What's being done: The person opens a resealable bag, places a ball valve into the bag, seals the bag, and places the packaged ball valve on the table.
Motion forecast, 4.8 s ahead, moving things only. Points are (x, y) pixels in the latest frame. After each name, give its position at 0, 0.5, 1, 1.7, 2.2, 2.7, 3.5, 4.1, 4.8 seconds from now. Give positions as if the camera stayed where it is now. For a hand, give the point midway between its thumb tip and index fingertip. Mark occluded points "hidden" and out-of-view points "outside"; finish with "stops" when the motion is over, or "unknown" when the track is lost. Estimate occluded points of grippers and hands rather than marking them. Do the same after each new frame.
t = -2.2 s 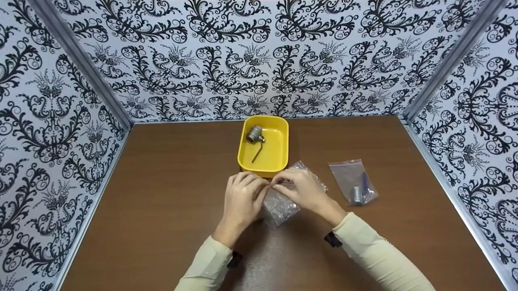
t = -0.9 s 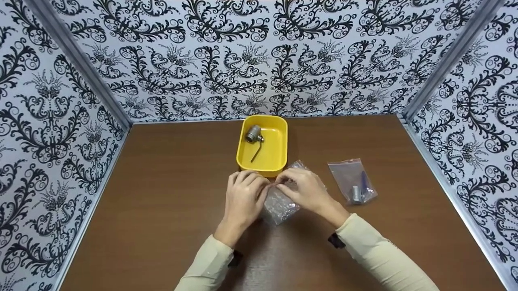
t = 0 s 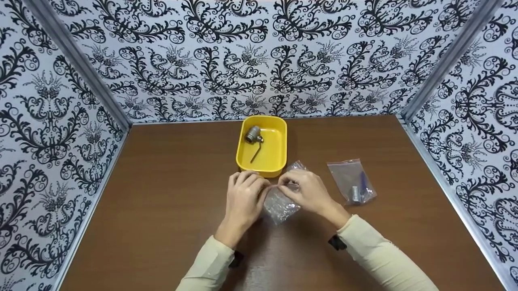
clear zip bag with red-handled brass valve: (269, 197) (269, 197) (271, 197) (273, 197) (274, 197) (275, 197) (273, 202) (279, 198) (296, 189)
right hand: (280, 188) (281, 188) (281, 187) (282, 187) (284, 188) (286, 185) (280, 193) (290, 189) (313, 182)

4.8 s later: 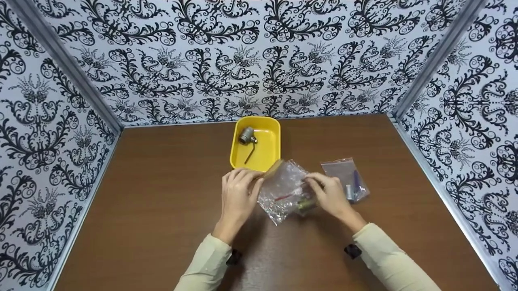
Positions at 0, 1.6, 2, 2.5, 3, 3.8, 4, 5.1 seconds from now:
clear zip bag with red-handled brass valve: (290, 189) hidden (383, 176) stops
crinkled clear zip bag: (283, 195) (283, 195) (283, 195) (283, 195) (283, 195) (283, 195) (283, 195) (273, 192)
left hand: (264, 179) (251, 192) (249, 194) (247, 197) (244, 199) stops

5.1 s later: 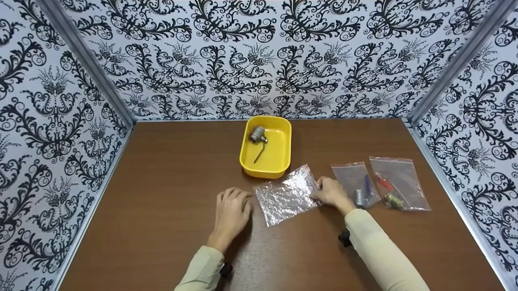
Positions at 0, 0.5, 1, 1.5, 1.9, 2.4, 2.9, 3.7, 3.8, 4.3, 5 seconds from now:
crinkled clear zip bag: (288, 196) (286, 200) (262, 202) (253, 203) (253, 202) (252, 203) (258, 198) (259, 198) (258, 198) (256, 202) (251, 203)
left hand: (252, 200) (255, 200) (280, 210) (282, 209) (281, 210) (280, 211) (281, 213) (276, 209) (276, 205) (273, 194) (265, 194)
right hand: (316, 195) (315, 204) (293, 210) (282, 213) (278, 213) (284, 214) (284, 210) (282, 191) (280, 193) (278, 199) (275, 199)

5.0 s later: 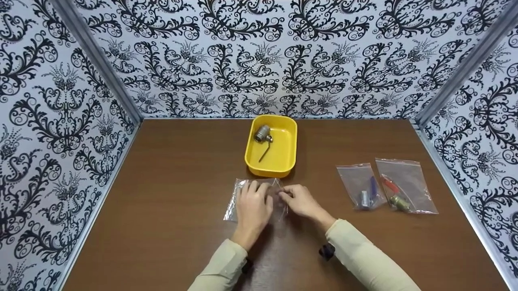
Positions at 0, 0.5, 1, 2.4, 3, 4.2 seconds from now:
crinkled clear zip bag: (256, 201) (246, 201) (235, 200) stops
steel ball valve with black handle: (263, 135) (263, 135) (263, 135) (271, 148) (268, 153) (275, 154)
yellow plastic tub: (271, 145) (271, 145) (271, 145) (285, 149) stops
left hand: (270, 193) (258, 188) (249, 185) (253, 188) stops
right hand: (280, 198) (270, 192) (269, 170) (292, 165) (269, 155) (275, 156)

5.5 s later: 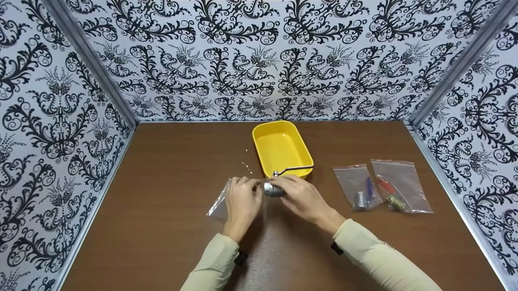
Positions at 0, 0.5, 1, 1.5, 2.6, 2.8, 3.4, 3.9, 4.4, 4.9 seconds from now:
crinkled clear zip bag: (238, 201) (240, 199) (240, 201) (242, 204) (252, 206) (252, 205) (256, 198) (259, 196) (267, 198) (280, 201)
steel ball valve with black handle: (275, 188) (269, 191) (271, 196) (271, 199) (267, 196) (266, 197) (259, 202) (257, 208) (268, 212) (276, 213)
right hand: (276, 190) (271, 207) (274, 203) (272, 203) (263, 213) (265, 212) (267, 203) (269, 196) (282, 191) (299, 183)

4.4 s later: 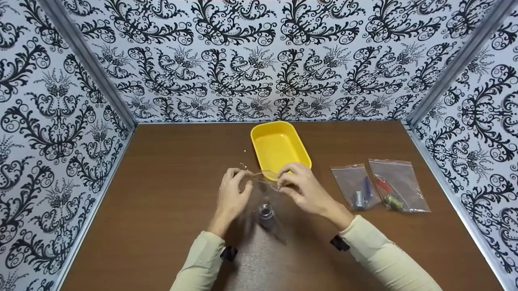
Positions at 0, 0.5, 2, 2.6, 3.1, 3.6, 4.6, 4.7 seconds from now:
crinkled clear zip bag: (265, 198) (278, 201) stops
right hand: (280, 191) (297, 183) (266, 186) (259, 186) (259, 187) (262, 186) stops

